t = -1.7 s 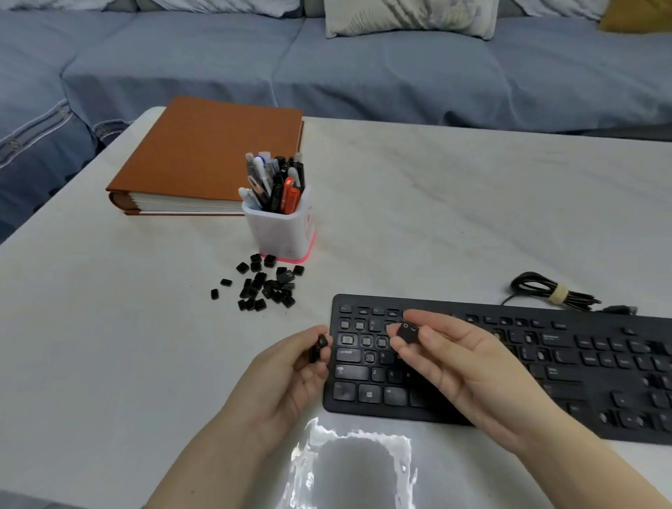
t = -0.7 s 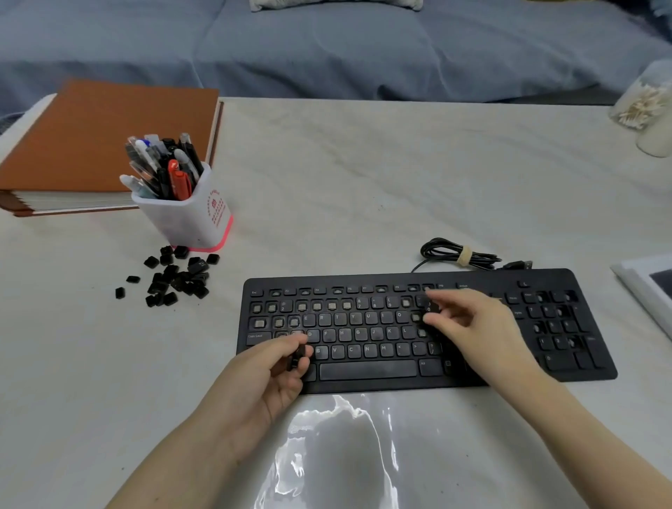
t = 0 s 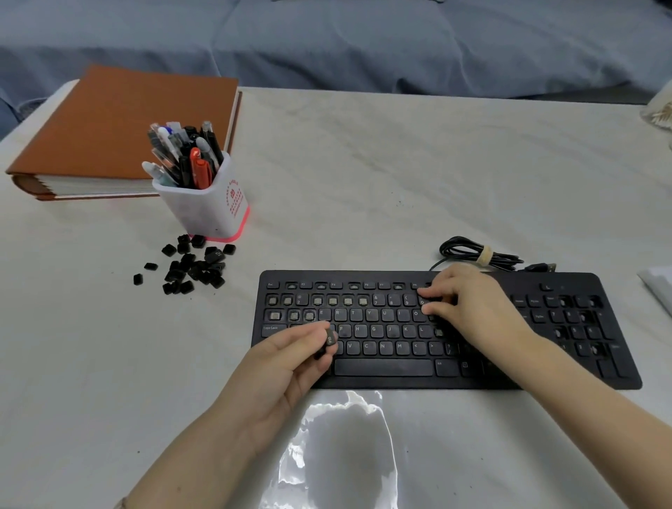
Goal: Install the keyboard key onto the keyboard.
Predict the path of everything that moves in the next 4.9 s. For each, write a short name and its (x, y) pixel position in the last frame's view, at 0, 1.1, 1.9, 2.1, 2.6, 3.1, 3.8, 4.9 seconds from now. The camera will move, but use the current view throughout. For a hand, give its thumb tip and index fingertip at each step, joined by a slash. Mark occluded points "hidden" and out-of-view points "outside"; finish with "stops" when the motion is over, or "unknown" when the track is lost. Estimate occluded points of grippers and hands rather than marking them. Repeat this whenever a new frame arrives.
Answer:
black keycap: (425, 299) (424, 300) (424, 300) (424, 301) (424, 300) (423, 300) hidden (441, 300)
small black keycap: (331, 336) (338, 333) (336, 336) (336, 337) (338, 336) (344, 333) (386, 324) (434, 280)
black keycap: (320, 351) (327, 346) hidden hidden hidden hidden hidden (355, 333)
left hand: (326, 332)/(334, 326) (337, 328)/(346, 324) (333, 331)/(341, 328) (334, 330)/(342, 328) (335, 331)/(342, 327) (340, 327)/(345, 325) (385, 323)/(387, 322) (364, 345)/(363, 317)
right hand: (420, 303)/(415, 288) (435, 301)/(425, 292) (433, 300)/(424, 297) (436, 299)/(424, 296) (439, 299)/(424, 297) (443, 309)/(426, 296) (386, 327)/(375, 303) (429, 283)/(427, 274)

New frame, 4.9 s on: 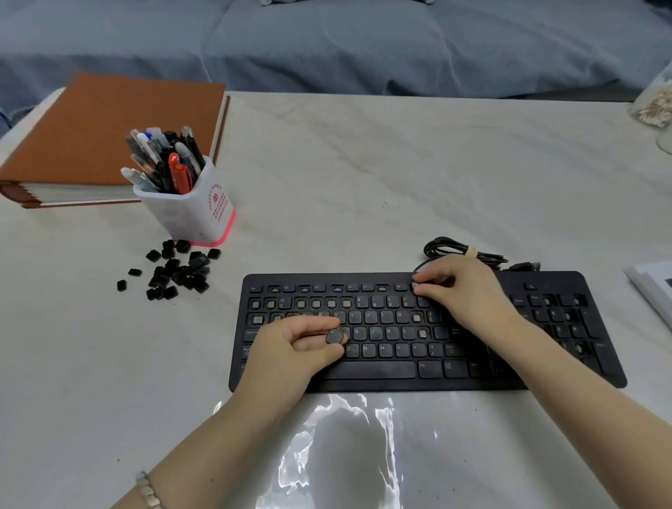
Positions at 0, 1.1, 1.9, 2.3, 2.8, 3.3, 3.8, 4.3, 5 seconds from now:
black keycap: (335, 336) (344, 328) (421, 334) (440, 327) (425, 332) (425, 332) (432, 332) (439, 332) (439, 332)
left hand: (344, 348)/(343, 319) (356, 340)/(350, 316) (394, 344)/(404, 325) (327, 334)/(317, 300) (326, 332)/(316, 298) (324, 332)/(315, 297) (294, 320)/(296, 292) (175, 289)/(173, 273) (130, 300)/(125, 292)
right hand: (413, 284)/(411, 275) (435, 297)/(411, 288) (415, 348)/(418, 326) (436, 333)/(433, 321) (421, 335)/(416, 319) (428, 340)/(430, 323) (379, 327)/(375, 330) (234, 291)/(227, 288) (189, 288)/(198, 279)

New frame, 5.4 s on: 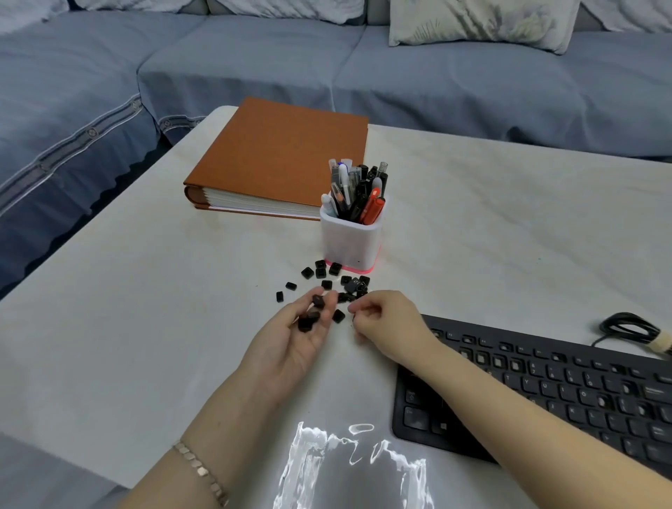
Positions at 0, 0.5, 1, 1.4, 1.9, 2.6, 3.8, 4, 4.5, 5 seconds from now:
black keycap: (354, 313) (458, 351) (561, 409) (580, 415) (458, 367) (458, 368) (442, 382) stops
black keycap: (317, 302) (376, 343) (385, 358) (392, 370) (400, 385) (399, 389) (399, 388) (399, 389) (385, 372) (426, 374)
black keycap: (312, 315) (370, 356) hidden hidden hidden hidden hidden hidden (355, 388) (384, 385)
black keycap: (304, 324) (358, 360) hidden hidden hidden hidden hidden hidden hidden hidden
left hand: (316, 295)/(326, 290) (378, 343)/(392, 329) (442, 382)/(455, 376) (439, 387)/(439, 376) (394, 384)/(400, 374) (395, 388)/(401, 380) (394, 388)/(401, 379) (395, 388)/(401, 379) (385, 375)/(388, 361) (422, 383)/(432, 366)
right hand: (361, 313)/(346, 310) (448, 371)/(449, 337) (537, 422)/(550, 399) (565, 427)/(577, 406) (453, 372)/(450, 353) (457, 368)/(448, 353) (439, 382)/(433, 366) (440, 382)/(434, 365) (452, 397)/(444, 382) (444, 395)/(447, 372)

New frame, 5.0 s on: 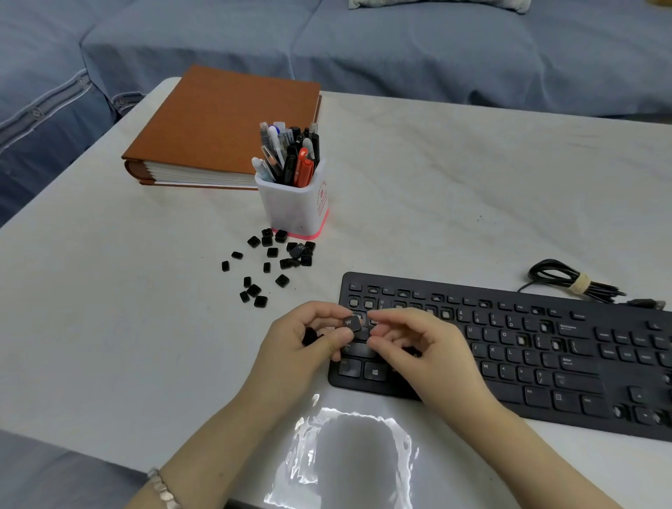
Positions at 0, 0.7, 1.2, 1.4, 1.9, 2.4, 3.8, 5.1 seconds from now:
black keycap: (352, 323) (405, 331) (393, 319) (392, 320) (392, 319) hidden (394, 321) (394, 321)
black keycap: (310, 336) (307, 335) (305, 335) (307, 331) (326, 317) (354, 319) (550, 397) (660, 416)
left hand: (347, 332)/(355, 315) (342, 322)/(358, 319) (323, 327)/(326, 315) (327, 322)/(332, 320) (327, 314)/(335, 301) (356, 328)/(360, 309) (471, 380)/(476, 363) (552, 363)/(547, 348)
right hand: (368, 341)/(363, 318) (401, 340)/(392, 324) (387, 319)/(383, 308) (389, 317)/(382, 308) (393, 328)/(393, 312) (378, 329)/(361, 316) (542, 402)/(545, 386) (656, 417)/(644, 403)

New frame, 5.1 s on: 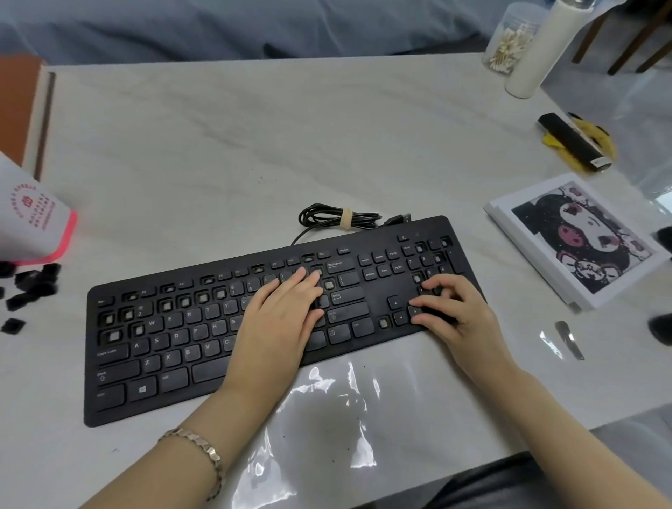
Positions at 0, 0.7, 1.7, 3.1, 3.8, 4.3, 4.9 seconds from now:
black keycap: hidden (306, 299) hidden (308, 285) (305, 287) (302, 289) (316, 286)
left hand: (319, 305)/(322, 290) (311, 302)/(312, 281) (319, 322)/(334, 309) (197, 329)/(183, 292) (196, 330)/(181, 291) (196, 331)/(183, 296) outside
right hand: (414, 314)/(409, 305) (413, 317)/(415, 304) (423, 315)/(419, 295) (297, 291)/(292, 278) (297, 289)/(301, 291) (297, 303)/(300, 293) (71, 317)/(65, 315)

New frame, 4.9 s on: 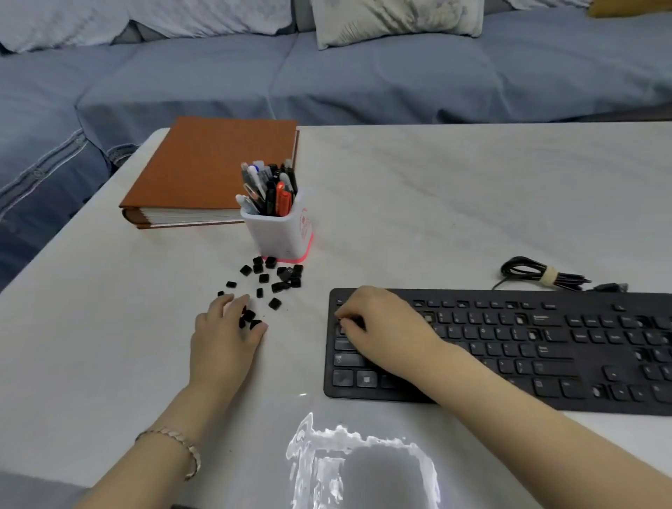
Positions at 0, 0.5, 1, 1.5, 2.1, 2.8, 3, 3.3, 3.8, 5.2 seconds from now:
black keycap: hidden hidden (259, 294) (309, 309) (335, 317) (445, 344) (480, 340) (519, 341) (539, 302) (494, 313)
black keycap: (248, 315) (226, 330) hidden hidden hidden hidden hidden hidden hidden hidden
left hand: (260, 321)/(246, 297) (246, 339)/(237, 335) (227, 318)/(224, 312) (267, 315)/(267, 309) (294, 324)/(301, 315) (386, 336)/(398, 332) (391, 330)/(399, 328) (412, 334)/(423, 327) (444, 329)/(454, 309) (426, 328)/(447, 322)
right hand: (343, 308)/(330, 305) (270, 300)/(262, 286) (255, 293)/(252, 286) (312, 308)/(294, 302) (336, 326)/(324, 306) (434, 354)/(434, 340) (470, 346)/(472, 334) (513, 345)/(510, 337) (534, 302)/(531, 297) (499, 317)/(488, 307)

